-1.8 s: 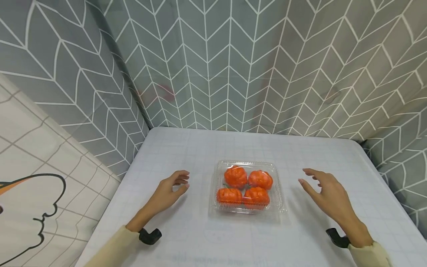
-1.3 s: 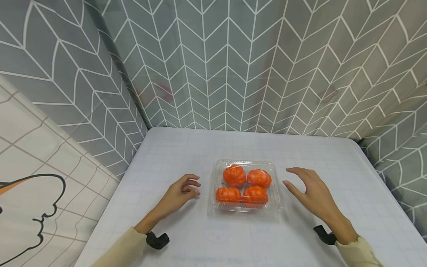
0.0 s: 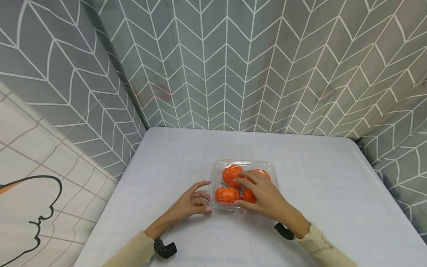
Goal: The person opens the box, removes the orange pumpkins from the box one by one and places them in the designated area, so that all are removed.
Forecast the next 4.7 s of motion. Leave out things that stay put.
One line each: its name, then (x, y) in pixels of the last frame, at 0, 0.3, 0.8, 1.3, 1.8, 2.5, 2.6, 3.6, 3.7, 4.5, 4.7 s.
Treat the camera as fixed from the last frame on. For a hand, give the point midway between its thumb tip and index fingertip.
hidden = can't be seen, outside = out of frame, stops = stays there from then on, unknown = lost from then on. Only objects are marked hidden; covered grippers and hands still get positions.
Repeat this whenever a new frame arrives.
clear plastic hinged box lid: (244, 184) (244, 184) (244, 183) (244, 182) (245, 182) (245, 182) (246, 182) (244, 179) (243, 178) (242, 174) (242, 173)
right hand: (233, 195) (225, 200) (217, 202) (217, 198) (217, 198) (219, 197) (220, 198) (255, 196) (258, 196) (263, 193) (262, 193)

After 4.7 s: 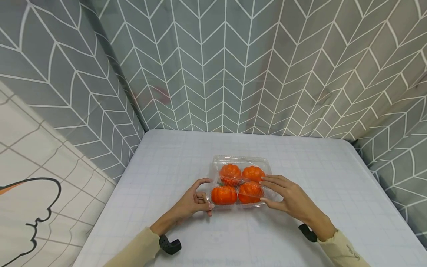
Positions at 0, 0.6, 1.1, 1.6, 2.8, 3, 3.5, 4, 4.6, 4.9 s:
clear plastic hinged box lid: (240, 174) (241, 169) (243, 159) (244, 149) (243, 138) (241, 137) (239, 140) (237, 145) (237, 149) (237, 150)
right hand: (260, 194) (263, 183) (272, 166) (276, 152) (273, 136) (270, 137) (266, 144) (264, 150) (263, 153) (263, 154)

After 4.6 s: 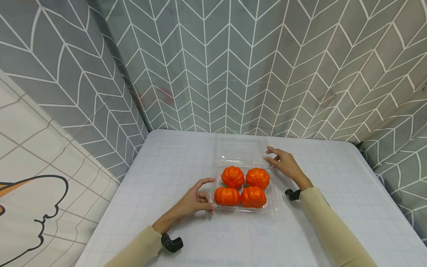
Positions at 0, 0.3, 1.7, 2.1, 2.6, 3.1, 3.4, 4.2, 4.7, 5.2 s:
small orange pumpkin: (254, 197) (254, 197) (254, 197) (254, 197) (254, 197) (254, 197) (254, 198) (257, 197) (262, 186) (264, 179)
right hand: (266, 154) (266, 155) (263, 167) (260, 175) (256, 189) (256, 199) (251, 200) (253, 197) (259, 187) (262, 180)

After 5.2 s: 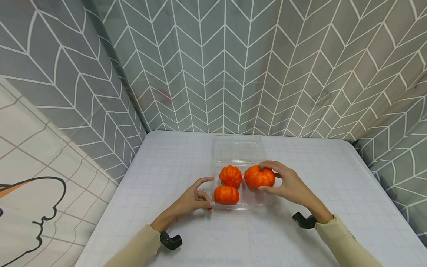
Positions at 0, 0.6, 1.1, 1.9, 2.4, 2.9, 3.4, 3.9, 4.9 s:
small orange pumpkin: (262, 178) (266, 170) (271, 165) (281, 160) (287, 158) stops
right hand: (259, 178) (264, 171) (270, 167) (280, 162) (287, 159) (289, 158) (289, 157) (289, 157) (278, 152)

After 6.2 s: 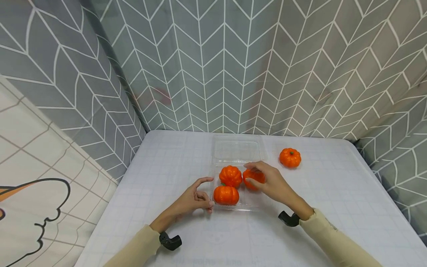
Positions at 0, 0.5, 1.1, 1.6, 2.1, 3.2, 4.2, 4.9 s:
small orange pumpkin: (226, 196) (226, 196) (225, 196) (225, 196) (230, 195) (249, 177) (268, 165) (289, 161)
right hand: (245, 176) (234, 190) (224, 198) (221, 195) (226, 195) (248, 178) (267, 166) (288, 161)

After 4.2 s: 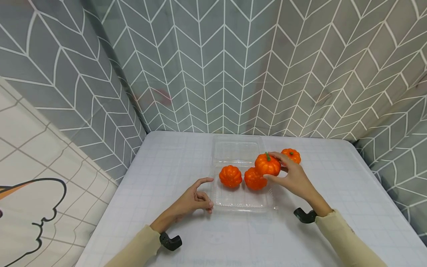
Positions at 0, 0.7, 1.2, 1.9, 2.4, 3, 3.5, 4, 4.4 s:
small orange pumpkin: (268, 165) (289, 161) (304, 161) (315, 162) stops
right hand: (267, 166) (287, 161) (303, 160) (315, 161) (316, 160) (317, 158) (317, 151) (303, 149) (286, 153)

